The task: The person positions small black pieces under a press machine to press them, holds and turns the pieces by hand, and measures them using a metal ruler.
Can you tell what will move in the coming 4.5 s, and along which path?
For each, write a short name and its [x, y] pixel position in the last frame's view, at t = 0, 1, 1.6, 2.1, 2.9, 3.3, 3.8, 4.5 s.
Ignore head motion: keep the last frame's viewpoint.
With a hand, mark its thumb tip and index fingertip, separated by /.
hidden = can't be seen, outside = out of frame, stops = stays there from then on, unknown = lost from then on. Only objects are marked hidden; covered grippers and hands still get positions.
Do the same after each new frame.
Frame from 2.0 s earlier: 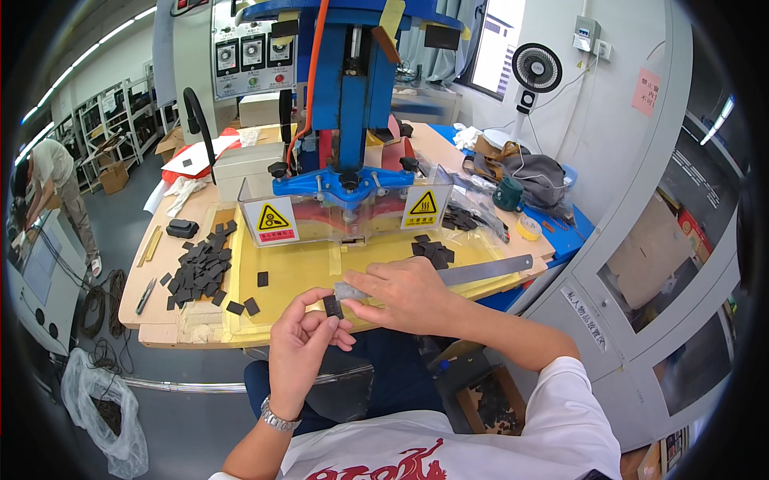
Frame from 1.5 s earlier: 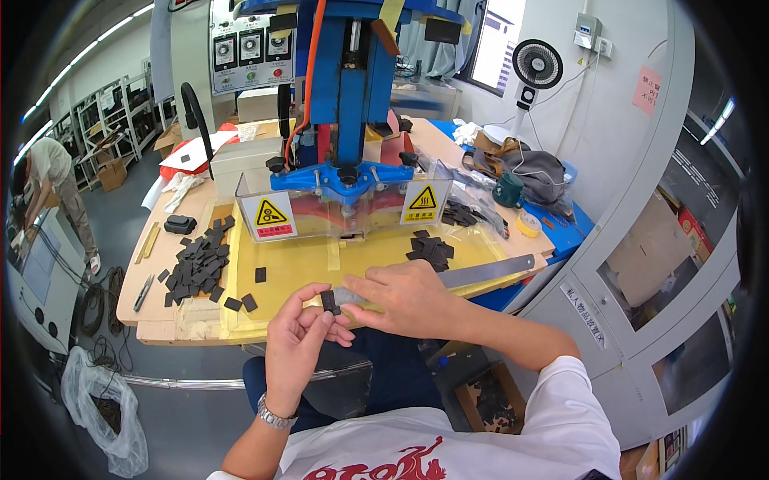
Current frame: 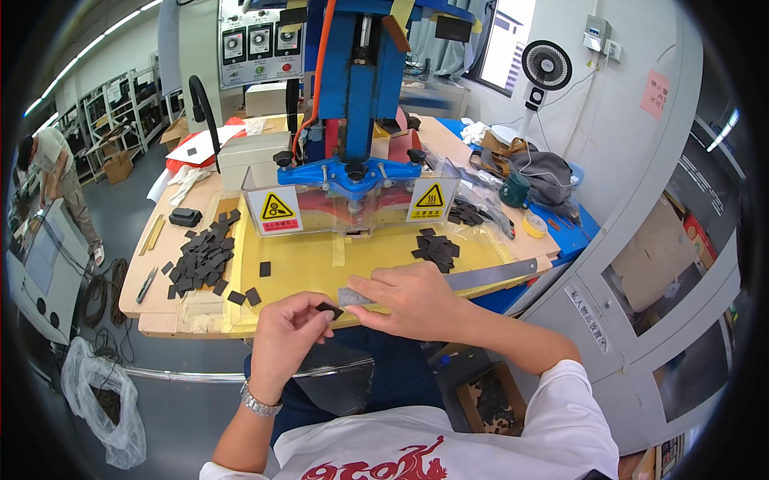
metal ruler: [451, 281] [448, 276] [447, 275] [446, 281] [456, 286] [503, 250] stops
small black piece: [329, 310] [332, 312] [332, 315] [330, 311] [327, 303] [333, 294] [363, 283] [369, 279]
left hand: [331, 317]/[333, 309] [326, 316]/[324, 286] [328, 319]/[327, 285] [325, 314]/[322, 279] [322, 307]/[318, 276] [326, 295]/[327, 285] [354, 283]/[355, 278] [337, 277]/[347, 282]
right hand: [357, 312]/[356, 287] [352, 309]/[349, 282] [354, 312]/[350, 287] [355, 317]/[349, 293] [371, 328]/[365, 302] [449, 265]/[445, 246] [393, 285]/[395, 281] [381, 284]/[382, 289]

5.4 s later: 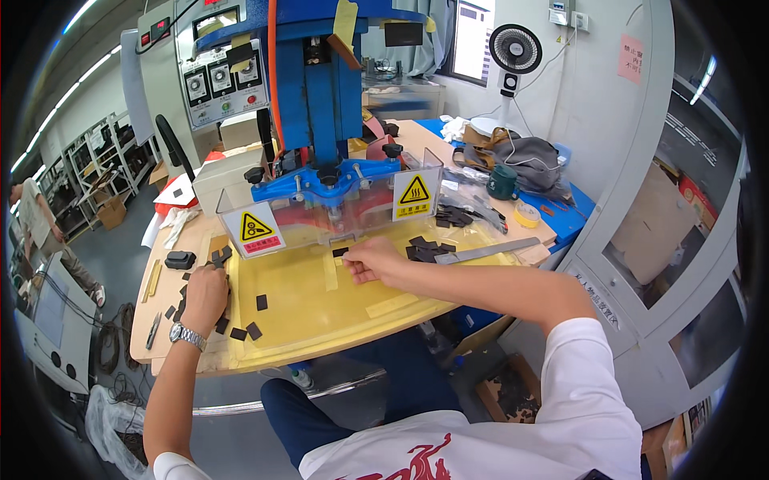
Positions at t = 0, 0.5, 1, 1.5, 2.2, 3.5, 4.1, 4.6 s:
small black piece: [340, 252] [340, 251] [353, 269] [368, 290] stops
small black piece: hidden hidden [316, 302] [332, 297] [354, 289] [339, 253] stops
left hand: [224, 283]/[221, 284] [214, 281]/[214, 282] [301, 302]/[308, 305] [357, 347]/[361, 346] [350, 295]/[349, 289] [323, 279]/[329, 259] [322, 277]/[330, 257] [324, 275]/[331, 253]
right hand: [343, 255]/[344, 260] [346, 250]/[350, 258] [353, 295]/[353, 292] [373, 347]/[370, 342] [372, 310]/[356, 287] [336, 280]/[346, 247] [356, 278]/[351, 257] [353, 275]/[348, 249]

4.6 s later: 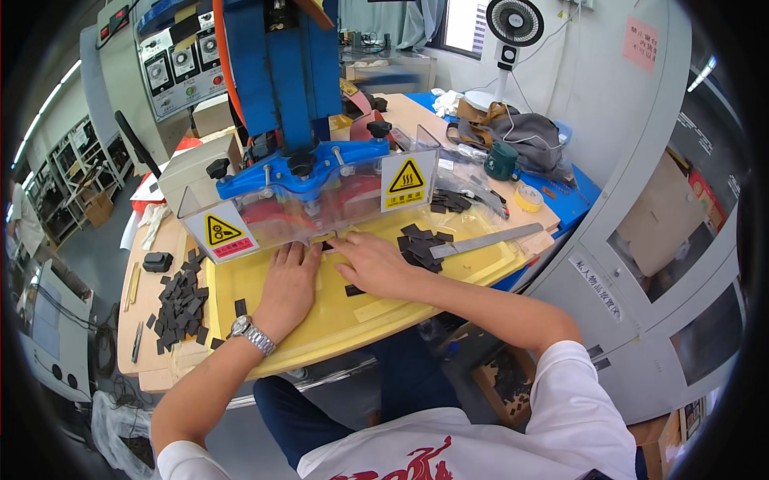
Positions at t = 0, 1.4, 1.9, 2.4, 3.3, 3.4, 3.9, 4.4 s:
small black piece: [354, 289] [354, 289] [354, 289] [354, 289] [354, 289] [354, 289] [354, 289] [346, 326]
left hand: [309, 269]/[315, 244] [309, 269]/[320, 240] [303, 269]/[313, 246] [306, 273]/[322, 247] [311, 273]/[317, 249] [307, 274]/[313, 249] [326, 353]/[341, 334] [323, 336]/[327, 328]
right hand: [340, 268]/[333, 239] [343, 265]/[337, 238] [342, 264]/[333, 239] [346, 266]/[334, 249] [348, 262]/[337, 242] [349, 261]/[335, 245] [379, 282]/[377, 266] [354, 333]/[360, 324]

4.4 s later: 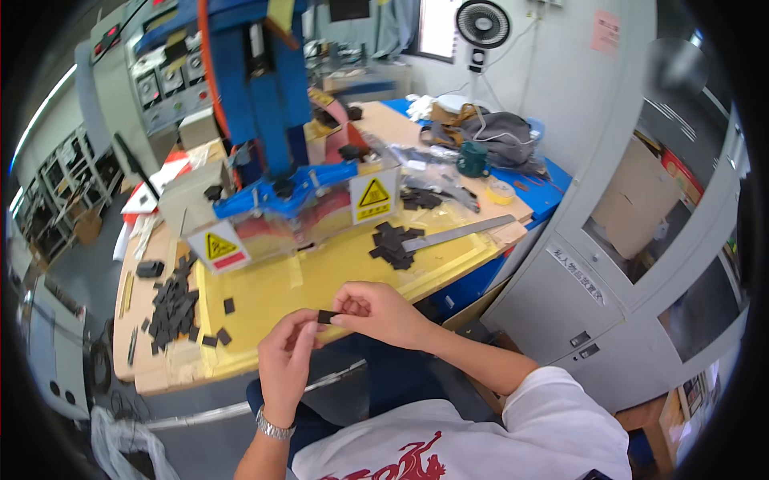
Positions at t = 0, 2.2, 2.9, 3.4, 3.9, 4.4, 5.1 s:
metal ruler: [460, 232] [460, 232] [460, 232] [462, 237] [545, 119] [508, 152] [542, 182]
small black piece: [327, 317] [321, 366] hidden hidden hidden hidden hidden
left hand: [305, 326]/[308, 319] [304, 362]/[313, 364] [306, 354]/[312, 355] [314, 346]/[319, 352] [325, 349]/[330, 356] [336, 351]/[340, 353] [352, 356]/[356, 358]
right hand: [334, 323]/[339, 314] [338, 376]/[340, 378] [432, 235]/[435, 227] [461, 244]/[462, 234] [542, 108]/[539, 102] [509, 155]/[510, 152] [530, 177]/[533, 178]

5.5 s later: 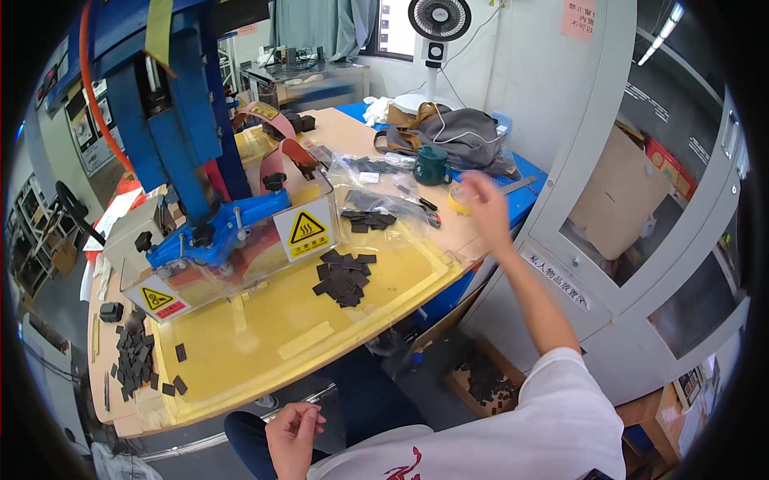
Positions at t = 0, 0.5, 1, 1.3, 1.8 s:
bunch of small black pieces: [344, 277] [339, 276] [347, 262] [369, 217] [371, 215]
left hand: [313, 410]/[320, 411] [328, 430]/[334, 430] [327, 435]/[334, 434] stops
right hand: [463, 191]/[463, 182] [332, 296]/[329, 262] [339, 270]/[342, 260] [363, 225]/[366, 216] [365, 202]/[367, 190]

